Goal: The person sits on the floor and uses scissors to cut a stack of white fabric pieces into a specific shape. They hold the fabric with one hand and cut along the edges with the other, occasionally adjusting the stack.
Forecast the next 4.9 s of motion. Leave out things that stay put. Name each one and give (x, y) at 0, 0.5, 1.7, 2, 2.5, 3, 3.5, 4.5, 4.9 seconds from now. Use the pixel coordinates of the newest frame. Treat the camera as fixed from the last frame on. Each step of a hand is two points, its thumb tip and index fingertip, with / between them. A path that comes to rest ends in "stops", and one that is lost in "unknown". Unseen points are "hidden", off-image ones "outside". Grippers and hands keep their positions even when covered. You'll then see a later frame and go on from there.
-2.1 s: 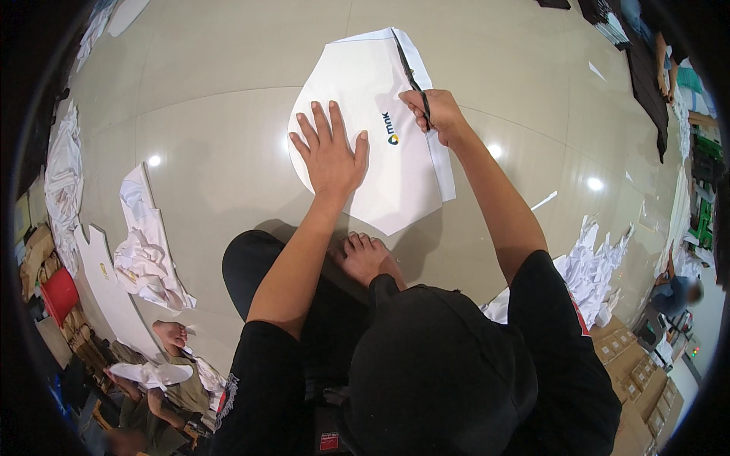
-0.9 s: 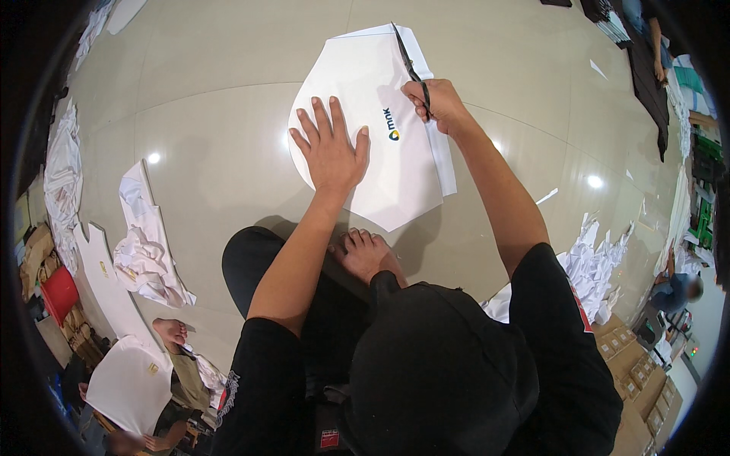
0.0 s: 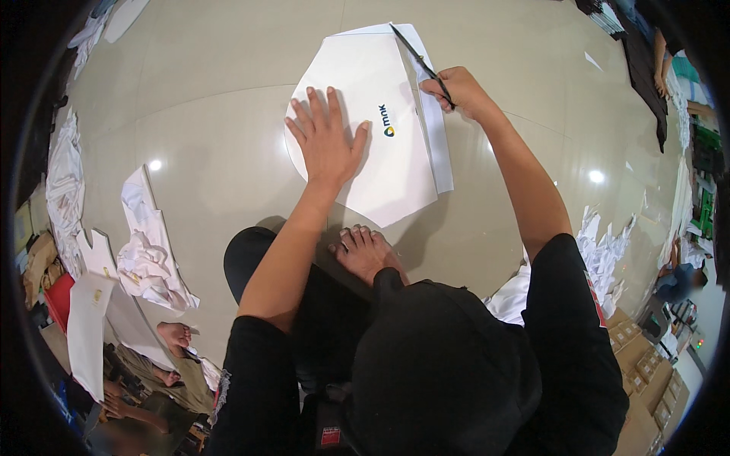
black scissors: (431, 73) (460, 82) (450, 221) (449, 220) (450, 202) (445, 177) (436, 154) (437, 145) (456, 170)
white fabric with mnk logo: (365, 125) (366, 112) (315, 120) (317, 113) stops
white fabric offcut strip: (436, 137) (440, 120) (431, 156) stops
left hand: (366, 126)/(332, 90) (380, 197)/(391, 182) (374, 124)/(367, 91) (370, 113)/(359, 81) (369, 98)/(353, 69) (375, 78)/(354, 44) (362, 81)/(335, 51) (332, 86)/(293, 65) (250, 131)/(218, 132)
right hand: (421, 86)/(439, 94) (452, 98)/(469, 111) (448, 248)/(463, 255) (448, 247)/(465, 253) (444, 228)/(461, 236) (441, 198)/(457, 211) (432, 175)/(441, 188) (430, 166)/(439, 178) (450, 190)/(460, 202)

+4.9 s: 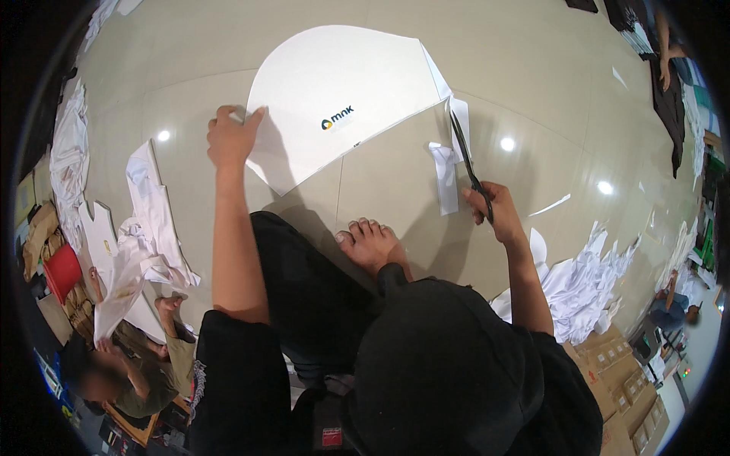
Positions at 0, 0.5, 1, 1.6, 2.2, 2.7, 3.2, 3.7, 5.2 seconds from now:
black scissors: (471, 171) (478, 177) (475, 174) (473, 171) (475, 173) (448, 176) (438, 164) (432, 150) (431, 151)
white fabric with mnk logo: (336, 99) (326, 101) (325, 102) (326, 101) (323, 103) (310, 109) stops
left hand: (262, 112)/(228, 112) (246, 143)/(238, 150) (251, 152)/(242, 158) (250, 155)/(236, 156) (244, 157)/(232, 158) (233, 164)/(221, 165) (312, 89)/(275, 70) (342, 80)/(304, 56) (341, 81)/(303, 58)
right hand: (464, 191)/(472, 204) (467, 196)/(472, 206) (465, 195)/(470, 204) (464, 191)/(468, 199) (466, 193)/(471, 202) (444, 203)/(452, 213) (434, 187)/(441, 199) (426, 176)/(433, 188) (424, 176)/(431, 186)

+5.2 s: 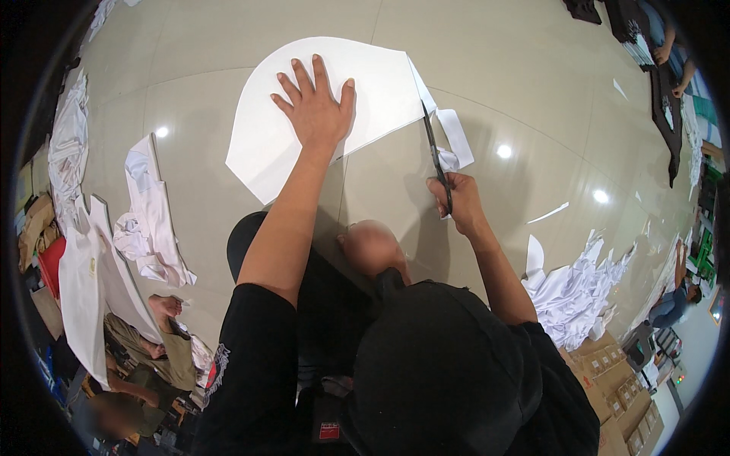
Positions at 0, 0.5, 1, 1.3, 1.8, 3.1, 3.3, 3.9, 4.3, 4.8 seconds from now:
black scissors: (436, 157) (433, 141) (433, 143) (430, 131) (430, 131) (422, 111) (422, 112) (419, 106) (419, 101) (434, 113)
right hand: (428, 181)/(434, 191) (425, 166)/(431, 176) (426, 167)/(433, 178) (421, 155)/(431, 166) (418, 156)/(430, 167) (411, 133)/(421, 143) (412, 135)/(422, 145) (409, 129)/(417, 138) (407, 123)/(417, 135) (424, 134)/(433, 148)

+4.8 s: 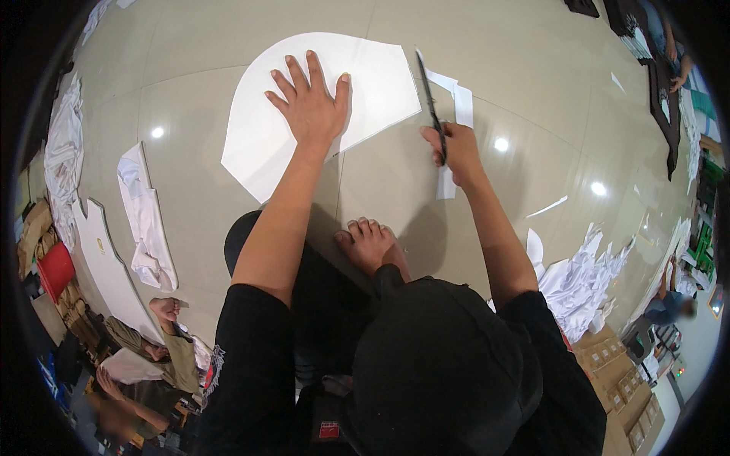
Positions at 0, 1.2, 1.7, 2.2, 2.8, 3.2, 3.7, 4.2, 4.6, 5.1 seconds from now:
black scissors: (432, 108) (510, 180) (456, 182) (458, 192) (434, 200) (433, 200) (429, 203) (413, 172) (415, 161) (470, 186)
white fabric with mnk logo: (315, 106) (285, 72) (288, 65) (330, 105) (328, 105) (295, 110) (285, 119) (291, 120) (294, 122) (317, 138)
white fabric with Dyno Nobel logo: hidden hidden hidden hidden hidden (360, 109) (355, 110) (360, 110) (363, 111) (382, 170)
left hand: (345, 79)/(307, 53) (274, 59)/(261, 41) (326, 151)/(322, 140) (390, 181)/(385, 174) (373, 176)/(370, 173) (281, 178)/(269, 179) (397, 191)/(395, 177) (393, 193)/(390, 183) (395, 199)/(391, 189) (371, 183)/(359, 163)
right hand: (422, 130)/(431, 143) (496, 191)/(499, 208) (446, 201)/(453, 217) (444, 210)/(450, 223) (425, 221)/(432, 234) (424, 222)/(431, 234) (421, 229)/(428, 239) (407, 200)/(413, 207) (407, 187)/(412, 194) (457, 204)/(459, 213)

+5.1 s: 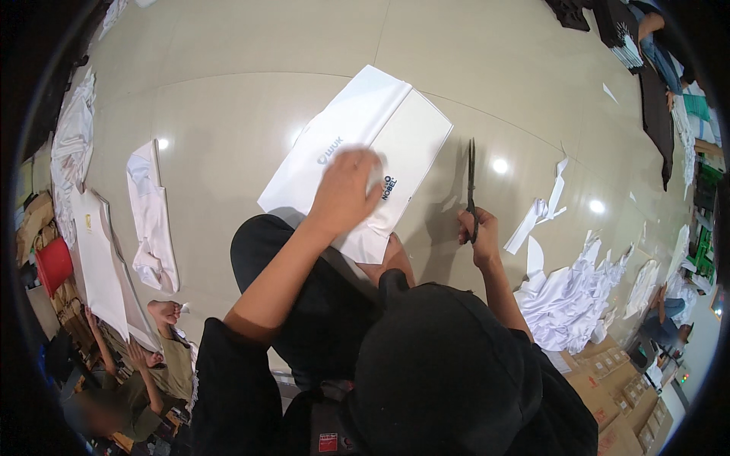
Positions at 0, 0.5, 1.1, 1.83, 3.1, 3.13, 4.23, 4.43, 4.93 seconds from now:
black scissors: (471, 194) (467, 195) (454, 194) (439, 183) (438, 184) (438, 184) (439, 185) (438, 177) (437, 178)
white fabric with mnk logo: (327, 146) (305, 103) (295, 94) (303, 93) stops
white fabric with Dyno Nobel logo: (388, 178) (342, 151) (334, 140) stops
left hand: (379, 188)/(367, 169) (346, 107)/(353, 79) (331, 83)/(320, 75) (387, 131)/(379, 102) unknown
right hand: (459, 211)/(461, 221) (460, 217)/(464, 227) (447, 217)/(455, 227) (433, 208)/(439, 218) (433, 209)/(438, 219) (433, 209)/(438, 219) (432, 208)/(438, 219) (433, 203)/(438, 215) (431, 205)/(435, 213)

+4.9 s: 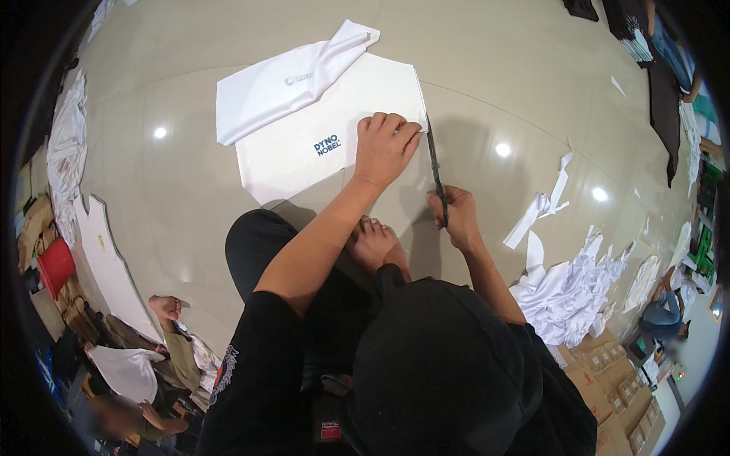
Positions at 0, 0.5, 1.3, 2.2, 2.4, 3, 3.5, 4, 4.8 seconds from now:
black scissors: (436, 170) (438, 172) (437, 159) (435, 152) (437, 152) (436, 155) (437, 157) (434, 145) (432, 137)
right hand: (430, 198)/(433, 206) (433, 200)/(439, 211) (432, 187)/(436, 195) (429, 177)/(433, 188) (430, 177)/(434, 187) (431, 181)/(435, 190) (431, 184)/(433, 193) (427, 172)/(430, 181) (425, 163)/(431, 173)

